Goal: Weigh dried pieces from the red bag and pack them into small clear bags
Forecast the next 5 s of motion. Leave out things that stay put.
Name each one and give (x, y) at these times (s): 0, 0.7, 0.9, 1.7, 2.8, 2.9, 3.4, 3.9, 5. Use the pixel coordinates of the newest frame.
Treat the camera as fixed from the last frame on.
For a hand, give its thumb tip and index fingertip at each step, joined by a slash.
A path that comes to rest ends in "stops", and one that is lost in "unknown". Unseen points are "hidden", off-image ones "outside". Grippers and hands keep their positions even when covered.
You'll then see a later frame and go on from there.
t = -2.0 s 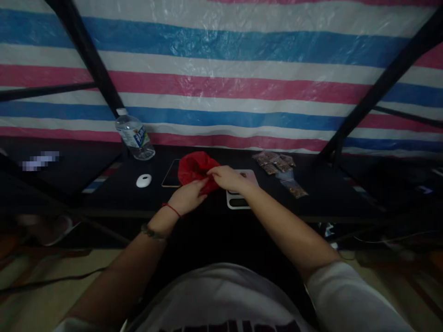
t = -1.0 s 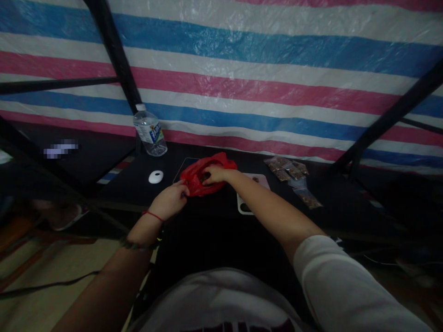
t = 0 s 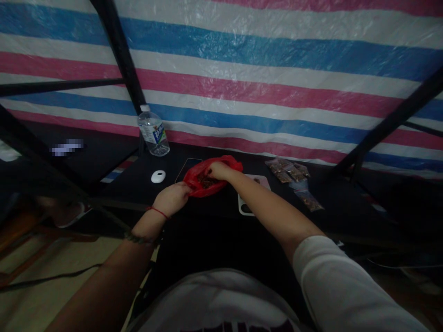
left hand: (188, 196)/(193, 197) (197, 195)/(202, 191) (197, 195)/(201, 192) (197, 196)/(200, 192) (195, 196)/(199, 192) (195, 196)/(199, 192) (196, 196)/(200, 192) (198, 196)/(201, 192) (200, 196)/(200, 190)
right hand: (210, 176)/(205, 177) (231, 163)/(226, 159) (254, 172)/(249, 170) (258, 180)/(254, 177) (256, 177)/(254, 175) (256, 177)/(254, 175) (256, 172)/(255, 173) (269, 198)/(263, 189) (267, 190)/(265, 189)

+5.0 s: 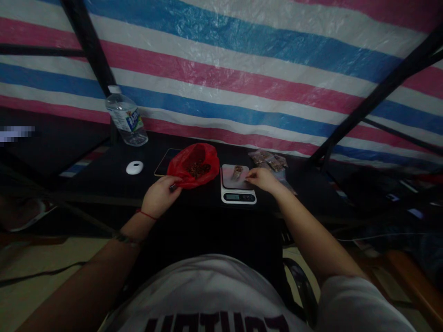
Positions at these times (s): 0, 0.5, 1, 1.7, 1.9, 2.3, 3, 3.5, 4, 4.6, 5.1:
small clear zip bag of dried pieces: hidden hidden hidden hidden hidden hidden hidden hidden (192, 199) (211, 204) (211, 209)
left hand: (181, 187)/(181, 181) (182, 188)/(184, 180) (183, 188)/(185, 180) (184, 189)/(187, 183) (184, 189)/(186, 183) (184, 190)/(186, 184) (184, 190)/(187, 185) (182, 189)/(186, 184) (181, 193)/(185, 172) (208, 202)/(216, 182) (216, 228)/(222, 193)
right hand: (248, 180)/(246, 179) (246, 169)/(244, 167) (244, 169)/(240, 168) (263, 179)/(261, 176) (261, 178)/(259, 177) (255, 181)/(252, 174) (249, 165)/(248, 165) (245, 163)/(242, 164) (220, 184)/(212, 179) (211, 206)/(210, 211) (220, 210)/(215, 206)

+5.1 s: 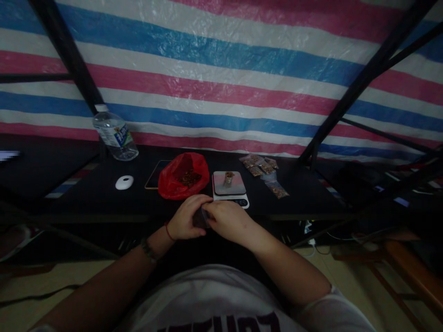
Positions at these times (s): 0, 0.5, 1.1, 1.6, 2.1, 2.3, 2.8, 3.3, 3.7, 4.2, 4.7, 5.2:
small narrow clear bag: (228, 179) (228, 179) (229, 177) (231, 179) (220, 184) (217, 187) (215, 192) (218, 193) (214, 195) (214, 194) (211, 199) (211, 195)
small clear zip bag of dried pieces: (201, 218) (202, 210) (199, 202) (199, 199) (197, 198) (196, 197) (198, 199) (200, 201) stops
left hand: (207, 236)/(212, 200) (212, 219)/(209, 196) (206, 205)/(204, 194) (205, 203)/(204, 193) (204, 203)/(201, 188) (204, 202)/(201, 187) (206, 206)/(205, 187) (208, 207)/(208, 190) (208, 206)/(210, 197) (208, 205)/(208, 194) (208, 210)/(210, 194) (210, 212)/(208, 187)
right hand: (210, 217)/(206, 214) (214, 207)/(204, 205) (224, 176)/(224, 170) (227, 179)/(230, 174) (212, 193)/(213, 179) (210, 198)/(213, 184) (210, 201)/(206, 188) (209, 206)/(209, 193) (208, 205)/(204, 195) (208, 202)/(209, 194) (208, 196)/(202, 193) (206, 197)/(209, 190)

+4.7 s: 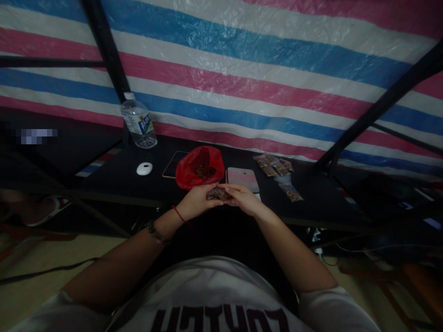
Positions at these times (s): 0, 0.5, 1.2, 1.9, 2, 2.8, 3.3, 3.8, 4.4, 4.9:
left hand: (223, 204)/(225, 188) (225, 206)/(224, 181) (227, 207)/(221, 181) (221, 199)/(216, 196) (219, 196)/(216, 193) (215, 186)/(216, 178) (224, 198)/(218, 183) (222, 200)/(218, 191) (224, 203)/(222, 191) (220, 198)/(215, 188)
right hand: (224, 190)/(218, 187) (223, 191)/(225, 185) (225, 187)/(225, 187) (228, 181)/(225, 181) (229, 181)/(226, 180) (224, 185)/(220, 184) (227, 183)/(225, 181) (222, 189)/(222, 185) (224, 197)/(217, 186) (227, 199)/(222, 181)

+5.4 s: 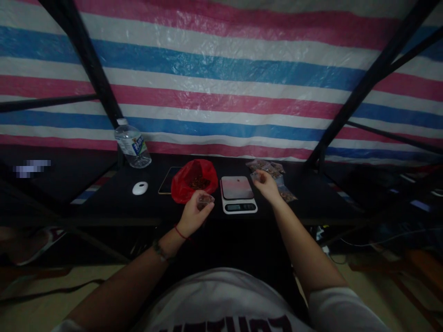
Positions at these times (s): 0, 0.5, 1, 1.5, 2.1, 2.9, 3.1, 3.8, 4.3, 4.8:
small narrow clear bag: (257, 176) (241, 184) (239, 186) stops
small clear zip bag of dried pieces: (205, 201) (207, 203) (205, 201) (205, 202) (207, 202) (211, 209) (220, 216) (218, 208) (219, 209) (219, 205)
left hand: (213, 204)/(209, 198) (214, 205)/(211, 199) (213, 205)/(208, 196) (214, 205)/(208, 197) (215, 207)/(209, 197) (219, 215)/(213, 196) (217, 209)/(217, 198) (213, 203)/(213, 202) (211, 202)/(211, 200) (210, 200)/(210, 201)
right hand: (254, 181)/(255, 173) (242, 183)/(243, 174) (241, 178)/(240, 178) (243, 180)/(242, 179) (244, 165)/(242, 164) (219, 210)/(216, 213) (227, 204)/(222, 207) (222, 200)/(223, 203) (222, 204)/(223, 206) (225, 198)/(226, 200)

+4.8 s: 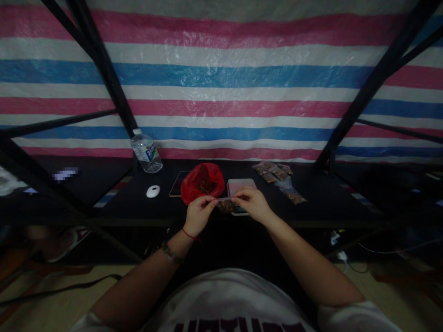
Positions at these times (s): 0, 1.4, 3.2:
small clear zip bag of dried pieces: (226, 206) (225, 216) hidden
left hand: (217, 201)/(217, 203) (222, 209)/(223, 211) (189, 197)/(200, 197)
right hand: (232, 199)/(232, 201) (227, 209)/(225, 212) (238, 181)/(235, 179)

